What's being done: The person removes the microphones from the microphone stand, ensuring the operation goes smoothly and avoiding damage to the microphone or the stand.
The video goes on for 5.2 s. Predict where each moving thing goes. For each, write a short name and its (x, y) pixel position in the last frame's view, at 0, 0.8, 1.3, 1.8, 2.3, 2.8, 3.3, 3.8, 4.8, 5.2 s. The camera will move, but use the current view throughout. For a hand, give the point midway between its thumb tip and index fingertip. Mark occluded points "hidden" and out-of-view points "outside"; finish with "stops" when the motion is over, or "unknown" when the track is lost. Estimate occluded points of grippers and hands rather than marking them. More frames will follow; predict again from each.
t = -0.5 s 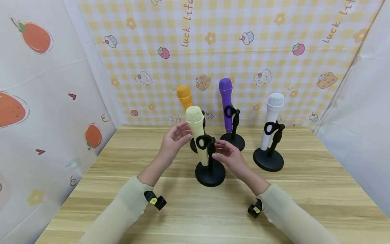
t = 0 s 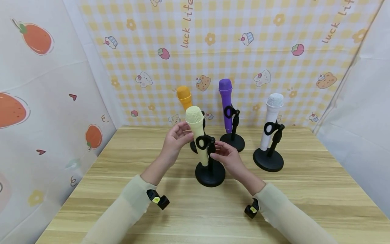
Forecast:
left hand: (189, 128) (194, 126) (195, 126) (194, 125) (194, 125) (193, 123) (192, 120) (191, 120) (187, 119) (184, 119)

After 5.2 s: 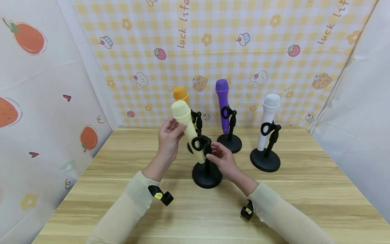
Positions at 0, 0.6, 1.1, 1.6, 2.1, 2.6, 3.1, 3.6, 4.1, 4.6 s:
pale yellow microphone: (190, 131) (179, 131) (178, 137) (174, 143) (168, 150) (161, 159) (151, 165) (139, 170) (127, 176) (115, 182)
black microphone stand: (207, 163) (208, 163) (208, 163) (207, 164) (208, 163) (206, 162) (199, 157) (189, 152) (180, 149) (171, 145)
left hand: (181, 119) (169, 119) (169, 121) (166, 125) (162, 131) (156, 138) (146, 143) (134, 148) (123, 152) (114, 158)
right hand: (206, 150) (206, 150) (206, 150) (207, 151) (207, 151) (205, 150) (198, 144) (186, 140) (176, 137) (166, 133)

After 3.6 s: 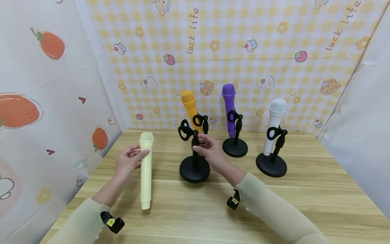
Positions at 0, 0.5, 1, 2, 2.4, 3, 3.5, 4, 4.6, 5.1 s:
pale yellow microphone: (146, 170) (135, 175) (124, 181) (115, 189) (112, 191) (110, 193) (109, 194) stops
black microphone stand: (195, 153) (186, 150) (178, 147) (170, 138) (169, 137) (169, 136) (169, 136) stops
left hand: (142, 148) (132, 152) (124, 158) (119, 168) (116, 170) (115, 172) stops
right hand: (192, 142) (183, 139) (173, 135) (164, 126) (163, 126) (163, 124) (163, 125) (163, 127) (162, 128) (161, 129)

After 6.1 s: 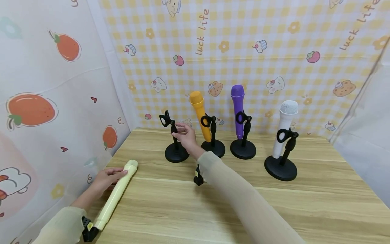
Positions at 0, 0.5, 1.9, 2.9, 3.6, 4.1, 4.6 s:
left hand: (122, 172) (120, 171) (131, 153) (162, 148) (178, 140) (183, 131) (187, 122)
right hand: (170, 128) (173, 130) (186, 139) (205, 137) (216, 130) (216, 126) (215, 124)

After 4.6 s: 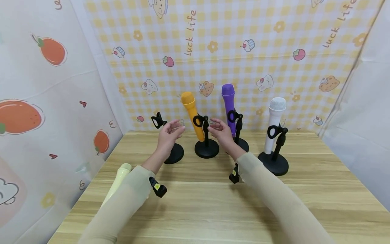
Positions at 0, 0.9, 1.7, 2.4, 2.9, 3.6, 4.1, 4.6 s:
orange microphone: (194, 117) (194, 117) (194, 117) (194, 117) (196, 117) (197, 118) (199, 123) (201, 128)
black microphone stand: (207, 137) (207, 137) (206, 137) (206, 137) (208, 139) (210, 142) (212, 148) (215, 155)
left hand: (179, 123) (184, 110) (189, 109) (190, 109) (191, 108) (192, 110) (194, 114) (197, 120)
right hand: (208, 123) (205, 123) (203, 124) (204, 124) (205, 125) (207, 128) (210, 134) (213, 141)

